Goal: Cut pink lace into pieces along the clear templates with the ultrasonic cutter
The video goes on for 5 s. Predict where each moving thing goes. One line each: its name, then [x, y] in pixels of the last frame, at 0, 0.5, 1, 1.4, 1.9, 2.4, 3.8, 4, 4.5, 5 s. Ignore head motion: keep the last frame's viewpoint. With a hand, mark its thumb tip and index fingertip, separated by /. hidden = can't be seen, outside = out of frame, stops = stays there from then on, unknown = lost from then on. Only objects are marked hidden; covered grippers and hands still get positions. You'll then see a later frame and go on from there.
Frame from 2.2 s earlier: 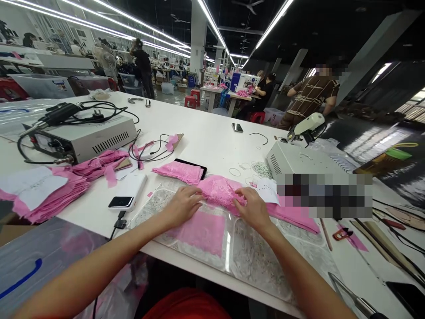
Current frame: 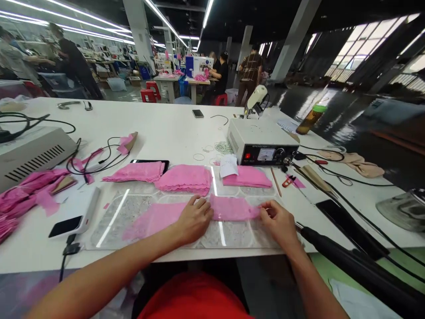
white paper slip: [228, 166] [228, 166] [218, 152] [218, 152] [222, 151] hidden [222, 155] [217, 150] [226, 154] [221, 153]
left hand: [207, 214]/[210, 215] [224, 185]/[229, 175] [213, 145]/[210, 144] [210, 145]/[206, 146] [215, 140]/[212, 143] unknown
right hand: [260, 207]/[261, 209] [258, 200]/[256, 200] [252, 183]/[251, 186] [244, 177]/[243, 181] [248, 176]/[246, 179] [245, 182]/[242, 184] [242, 185]/[239, 188] [242, 186]/[239, 188] [250, 180]/[247, 181] [255, 178]/[252, 178]

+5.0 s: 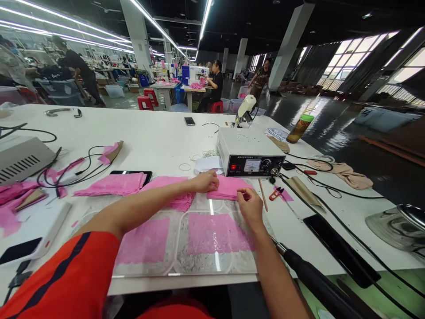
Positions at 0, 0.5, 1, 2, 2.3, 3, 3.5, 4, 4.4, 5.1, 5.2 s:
pink mesh fabric piece: [229, 186] [227, 187] [226, 187] [221, 232] [211, 224] [207, 221] [211, 231] [163, 235] [146, 242] [142, 245] [142, 247]
pink mesh fabric piece: hidden hidden hidden [228, 236] [217, 228] [214, 226] [234, 238] [222, 236] stops
left hand: [219, 188]/[220, 183] [219, 182]/[221, 177] [214, 189]/[211, 192] [202, 238]/[198, 245] [240, 247]/[240, 245] [240, 237]/[239, 247] [229, 212]/[227, 218] [157, 207]/[151, 214] [116, 236]/[115, 242] [97, 254]/[101, 258] [94, 257]/[100, 256]
right hand: [240, 192]/[237, 191] [230, 193]/[229, 187] [239, 195]/[235, 194] [254, 252]/[249, 242] [259, 250]/[254, 243] [260, 250]/[254, 243] [257, 254]/[253, 247] [182, 255]/[181, 248] [170, 252]/[166, 258] [165, 254]/[160, 258] [166, 255]/[160, 256]

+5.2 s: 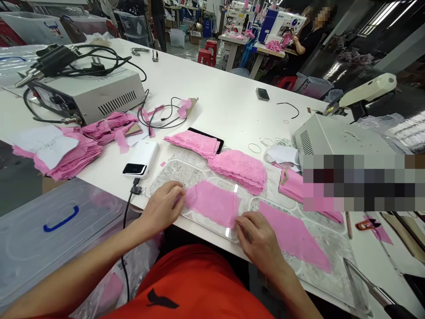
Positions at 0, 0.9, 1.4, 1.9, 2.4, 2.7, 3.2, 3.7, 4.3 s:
black ultrasonic cutter handpiece: [392, 308] [392, 308] [392, 308] [392, 308] outside outside outside outside outside
left hand: [183, 195]/[185, 196] [202, 207]/[208, 200] [226, 218]/[236, 213] [310, 247]/[328, 253] [307, 249]/[328, 257] [305, 249]/[322, 257] stops
right hand: [240, 223]/[236, 221] [240, 199]/[237, 196] [322, 252]/[315, 247] unknown

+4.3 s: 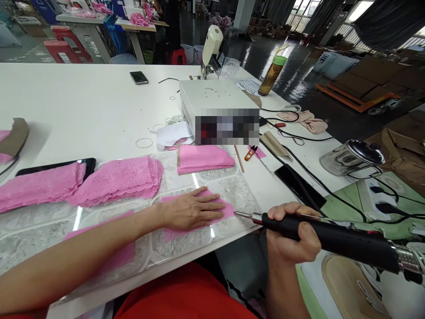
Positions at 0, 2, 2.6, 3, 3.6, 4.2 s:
black ultrasonic cutter handpiece: [339, 239] [287, 236] [220, 260] [216, 259] [206, 273] [157, 295]
left hand: [210, 224]/[226, 216] [155, 235]/[177, 229] [147, 240]/[175, 240] [149, 239]/[175, 238] [119, 247]/[144, 235] [92, 297]/[121, 274]
right hand: [299, 225]/[298, 215] [292, 237]/[291, 222] [202, 248]/[198, 237] [199, 249]/[196, 235] [197, 258]/[193, 244] [154, 277]/[151, 260]

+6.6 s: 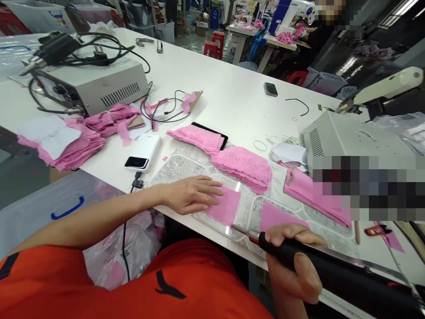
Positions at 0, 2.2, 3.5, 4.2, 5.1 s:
black ultrasonic cutter handpiece: [345, 276] [292, 243] hidden [246, 228] [284, 207]
left hand: [206, 209]/[219, 209] [190, 204]/[199, 198] [193, 207]/[200, 197] [192, 207]/[200, 196] [196, 205]/[203, 201]
right hand: [299, 252]/[300, 242] [288, 245]/[291, 233] unknown

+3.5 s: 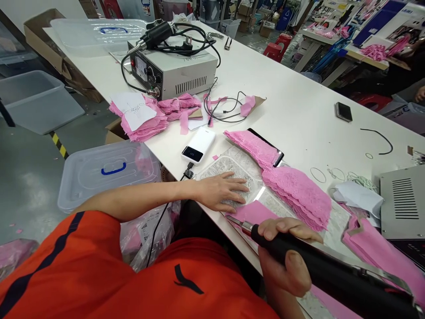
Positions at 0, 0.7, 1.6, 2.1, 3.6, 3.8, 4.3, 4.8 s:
black ultrasonic cutter handpiece: hidden [343, 281] [397, 276] outside [398, 253] outside outside outside
left hand: [234, 213]/[243, 206] [235, 212]/[243, 205] [242, 213]/[248, 212] [241, 211]/[254, 212] [240, 214]/[252, 213] [239, 211]/[252, 213] [237, 210]/[255, 214] [238, 210]/[256, 213]

